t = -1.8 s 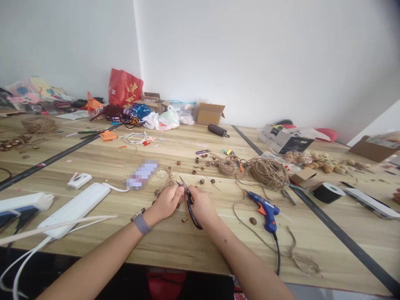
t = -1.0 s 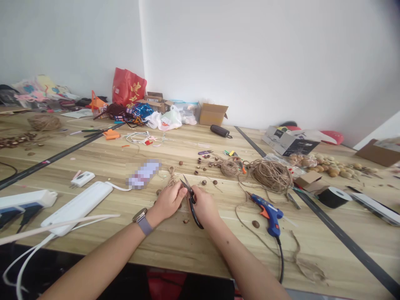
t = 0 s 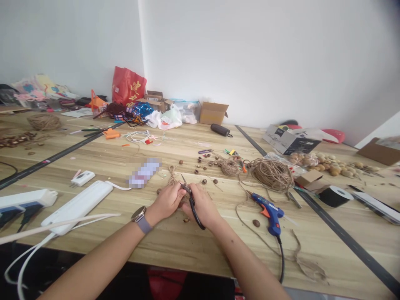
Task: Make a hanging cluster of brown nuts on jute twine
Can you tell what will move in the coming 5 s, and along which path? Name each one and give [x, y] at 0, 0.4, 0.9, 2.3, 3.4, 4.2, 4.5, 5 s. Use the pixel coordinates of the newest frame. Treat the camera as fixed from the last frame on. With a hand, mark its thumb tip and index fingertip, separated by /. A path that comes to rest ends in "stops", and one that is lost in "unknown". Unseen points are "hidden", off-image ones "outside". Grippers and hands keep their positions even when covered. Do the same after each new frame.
left hand: [185, 189]/[182, 195] [185, 190]/[182, 196] [184, 189]/[182, 196] [185, 190]/[184, 195] [184, 181]/[184, 193] [185, 182]/[184, 178] stops
right hand: [187, 204]/[185, 195] [185, 200]/[184, 193] [186, 197]/[184, 198] [184, 199]/[184, 199] [190, 191]/[191, 193] [190, 192]/[193, 190] [190, 191]/[193, 186] [191, 189]/[193, 186]

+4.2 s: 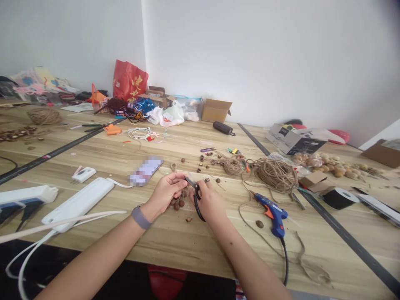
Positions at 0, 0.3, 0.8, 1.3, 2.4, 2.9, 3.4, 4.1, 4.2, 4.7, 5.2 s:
left hand: [189, 182]/[187, 177] [189, 182]/[189, 177] [189, 182]/[188, 175] [191, 181]/[187, 176] [193, 184]/[186, 183] [194, 185]/[186, 184] stops

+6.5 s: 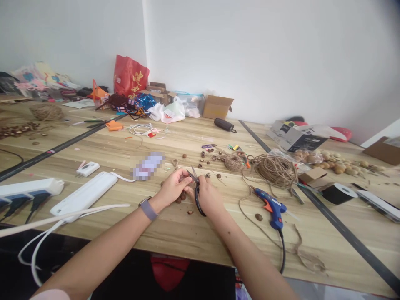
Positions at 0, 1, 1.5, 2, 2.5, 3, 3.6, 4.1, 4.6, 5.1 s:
black-handled scissors: [197, 190] [198, 189] [197, 189] [197, 190] [199, 188] [197, 189] [198, 189] [198, 190] [218, 180] [226, 186]
left hand: [195, 178]/[189, 179] [193, 173]/[189, 174] [194, 176]/[187, 175] [194, 176]/[188, 176] [190, 174]/[187, 169] [192, 177]/[189, 172] [193, 178]/[187, 176] [194, 178]/[188, 176] [191, 175]/[186, 171] [188, 172]/[187, 169]
right hand: [186, 185]/[197, 184] [189, 183]/[194, 186] [188, 186]/[195, 182] [186, 186]/[194, 186] [189, 184]/[196, 180] [189, 185]/[197, 182] [188, 186]/[196, 181] [189, 185]/[197, 183] [209, 176]/[221, 174] [225, 187]/[228, 191]

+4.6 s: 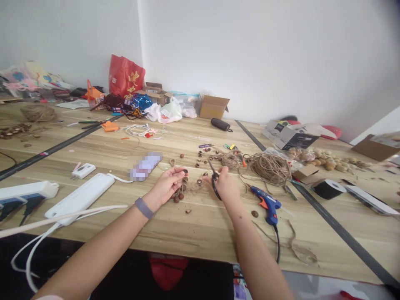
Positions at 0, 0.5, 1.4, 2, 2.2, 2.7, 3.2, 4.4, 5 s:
black-handled scissors: [215, 179] [222, 184] [224, 178] stops
brown nut shell: [205, 174] [205, 174] [197, 173] [191, 172] [192, 173] [192, 178] stops
left hand: [188, 174]/[183, 171] [186, 171]/[184, 169] [182, 172]/[181, 168] [181, 177]/[180, 171] [178, 175]/[180, 167] [190, 178]/[185, 175] [188, 177]/[187, 172] stops
right hand: [206, 176]/[217, 174] [222, 186]/[225, 190] [199, 170]/[194, 170] [190, 175]/[192, 172] [190, 176]/[194, 172] [188, 180]/[187, 179] [188, 178]/[188, 176] [189, 178]/[186, 174] [187, 179]/[187, 177]

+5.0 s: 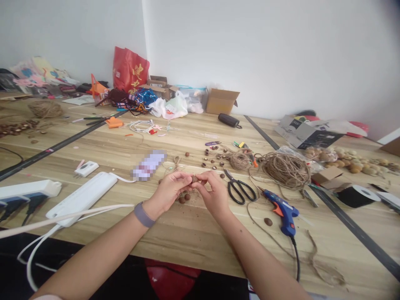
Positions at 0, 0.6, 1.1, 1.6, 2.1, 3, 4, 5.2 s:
brown nut shell: [196, 179] [224, 164] [235, 162] [242, 166] [242, 164] [205, 174] stops
brown nut shell: hidden hidden hidden hidden [220, 164] [202, 173] stops
left hand: [194, 177]/[190, 180] [195, 180]/[191, 177] [197, 187]/[200, 185] [210, 176]/[212, 179] [222, 168]/[224, 171] [202, 174]/[201, 172] [199, 177]/[206, 172] [202, 175]/[202, 173]
right hand: [193, 181]/[193, 179] [221, 162]/[220, 164] [237, 158]/[236, 164] [245, 161]/[240, 166] [246, 159]/[237, 165] [199, 177]/[202, 172] [207, 172]/[205, 182] [207, 174]/[202, 179]

